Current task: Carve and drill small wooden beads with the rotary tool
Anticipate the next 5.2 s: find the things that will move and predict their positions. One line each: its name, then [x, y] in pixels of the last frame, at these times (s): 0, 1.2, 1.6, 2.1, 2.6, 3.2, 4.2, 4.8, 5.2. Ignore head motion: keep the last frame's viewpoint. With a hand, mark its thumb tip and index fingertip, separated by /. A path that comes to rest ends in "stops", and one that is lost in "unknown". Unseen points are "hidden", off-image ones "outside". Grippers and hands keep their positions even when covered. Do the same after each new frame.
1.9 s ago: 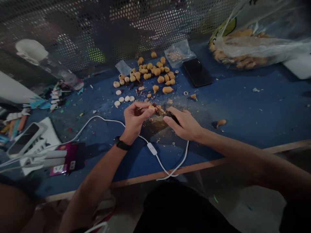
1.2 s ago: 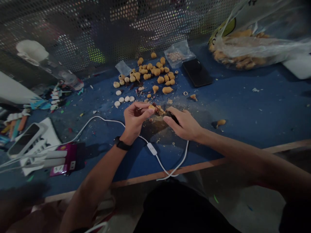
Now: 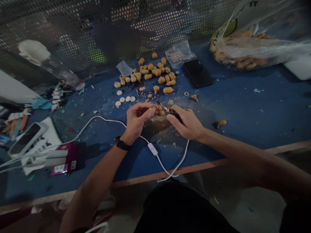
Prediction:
black corded rotary tool: [175, 115] [177, 114] [177, 115] [178, 114] [177, 115] [180, 113] [183, 115] stops
small tan wooden bead: [153, 109] [155, 109] [154, 110] [154, 111] [156, 113] [162, 117] [159, 114] [161, 117] [161, 117]
left hand: [156, 111]/[152, 108] [156, 112]/[154, 106] [155, 112]/[154, 106] [156, 113]/[153, 108] [158, 116]/[154, 109] [163, 121]/[159, 110] [160, 117]/[155, 103] [162, 119]/[157, 103] [162, 119]/[157, 103]
right hand: [166, 116]/[172, 120] [168, 114]/[173, 117] [167, 116]/[173, 118] [169, 114]/[172, 116] [167, 116]/[171, 118] [165, 118]/[170, 115] [173, 119]/[172, 114] stops

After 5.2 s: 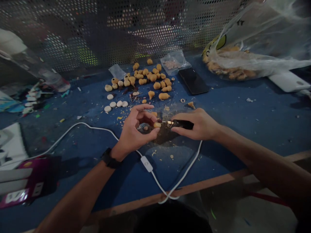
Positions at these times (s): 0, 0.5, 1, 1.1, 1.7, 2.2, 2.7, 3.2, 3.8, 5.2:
left hand: [159, 128]/[153, 109] [159, 128]/[154, 109] [158, 128]/[153, 109] [159, 128]/[153, 109] [158, 128]/[153, 109] [160, 128]/[154, 109] [160, 129]/[154, 110] [160, 128]/[153, 110] [160, 129]/[153, 110] [159, 126]/[159, 119]

